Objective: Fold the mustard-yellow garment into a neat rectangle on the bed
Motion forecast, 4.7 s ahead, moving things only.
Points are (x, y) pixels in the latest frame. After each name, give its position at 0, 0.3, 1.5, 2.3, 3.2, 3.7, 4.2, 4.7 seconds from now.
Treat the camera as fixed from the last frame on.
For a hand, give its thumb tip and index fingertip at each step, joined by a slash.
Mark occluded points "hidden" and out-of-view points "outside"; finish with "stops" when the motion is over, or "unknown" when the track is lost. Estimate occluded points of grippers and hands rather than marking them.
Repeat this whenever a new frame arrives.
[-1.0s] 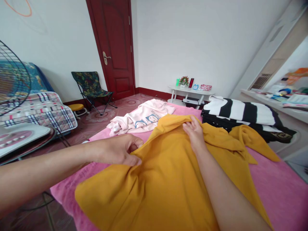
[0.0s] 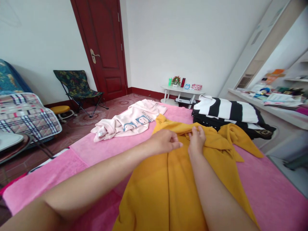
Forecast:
mustard-yellow long-sleeved garment: (178, 183) (178, 181) (182, 172) (176, 159) (180, 178) (180, 186) (182, 187) (187, 183)
left hand: (182, 151)/(176, 151) (174, 146)/(165, 142) (172, 146)/(174, 147) (173, 144)/(176, 145) (166, 138)/(168, 131) (176, 146)/(172, 144) (178, 150)/(175, 155) (183, 156)/(182, 142)
right hand: (194, 127)/(198, 125) (206, 132)/(203, 128) (190, 126)/(193, 127) unknown

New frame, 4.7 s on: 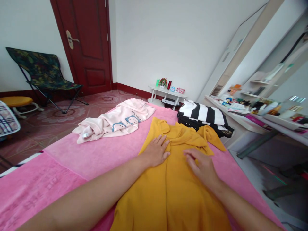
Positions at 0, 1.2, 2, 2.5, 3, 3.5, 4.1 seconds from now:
mustard-yellow long-sleeved garment: (173, 176) (177, 172) (174, 177) (173, 176) (170, 169) (170, 166) (171, 170)
left hand: (171, 153)/(170, 141) (170, 153)/(171, 142) (170, 153)/(172, 143) (170, 153)/(172, 144) (165, 141)/(164, 132) (164, 125)/(164, 121) (174, 143)/(174, 139)
right hand: (190, 158)/(185, 155) (192, 140)/(191, 131) unknown

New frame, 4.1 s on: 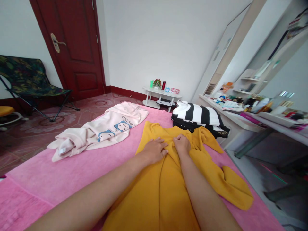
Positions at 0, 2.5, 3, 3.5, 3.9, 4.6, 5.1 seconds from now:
mustard-yellow long-sleeved garment: (166, 181) (166, 194) (160, 184) (165, 185) (162, 184) (161, 186) (162, 187)
left hand: (167, 150)/(167, 145) (160, 138)/(162, 135) (140, 129)/(142, 132) unknown

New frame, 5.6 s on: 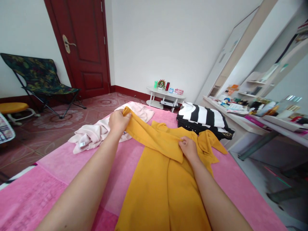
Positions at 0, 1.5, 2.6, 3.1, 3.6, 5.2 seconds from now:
mustard-yellow long-sleeved garment: (169, 180) (169, 182) (169, 180) (172, 178) (174, 181) (168, 188)
left hand: (130, 114)/(127, 114) (155, 147)/(160, 145) (171, 154)/(170, 141) (172, 154)/(170, 142) (171, 150)/(167, 139) (177, 128)/(171, 130)
right hand: (181, 142)/(180, 139) (182, 141)/(186, 135) (187, 144)/(187, 142) (200, 140)/(206, 138) (247, 145)/(249, 140) unknown

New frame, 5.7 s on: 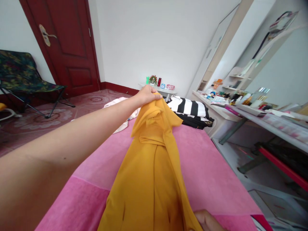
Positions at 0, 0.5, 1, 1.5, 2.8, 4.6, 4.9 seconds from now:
mustard-yellow long-sleeved garment: (152, 166) (149, 163) (150, 157) (150, 161) (149, 167) (146, 164) (145, 162)
left hand: (162, 98)/(159, 99) (130, 125)/(129, 124) (152, 131)/(153, 126) (151, 132)/(150, 126) (134, 143)/(131, 142) (139, 133)/(146, 135) (137, 136)/(145, 137)

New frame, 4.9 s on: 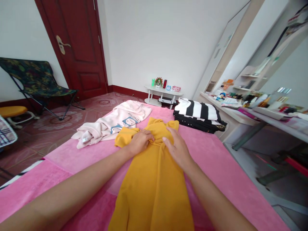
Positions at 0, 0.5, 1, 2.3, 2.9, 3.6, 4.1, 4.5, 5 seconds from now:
left hand: (146, 140)/(154, 141) (124, 136)/(122, 128) (113, 118)/(111, 115) (151, 143)/(154, 138) (165, 152)/(163, 138) (151, 129)/(150, 140) (162, 153)/(162, 140) (155, 148)/(158, 137) (121, 191)/(134, 186)
right hand: (166, 139)/(166, 128) (160, 141)/(163, 133) (161, 140)/(162, 134) (173, 141)/(175, 141) (193, 143)/(198, 142) (180, 127)/(180, 121) (170, 147)/(171, 146) (172, 146)/(169, 145) (189, 215)/(175, 198)

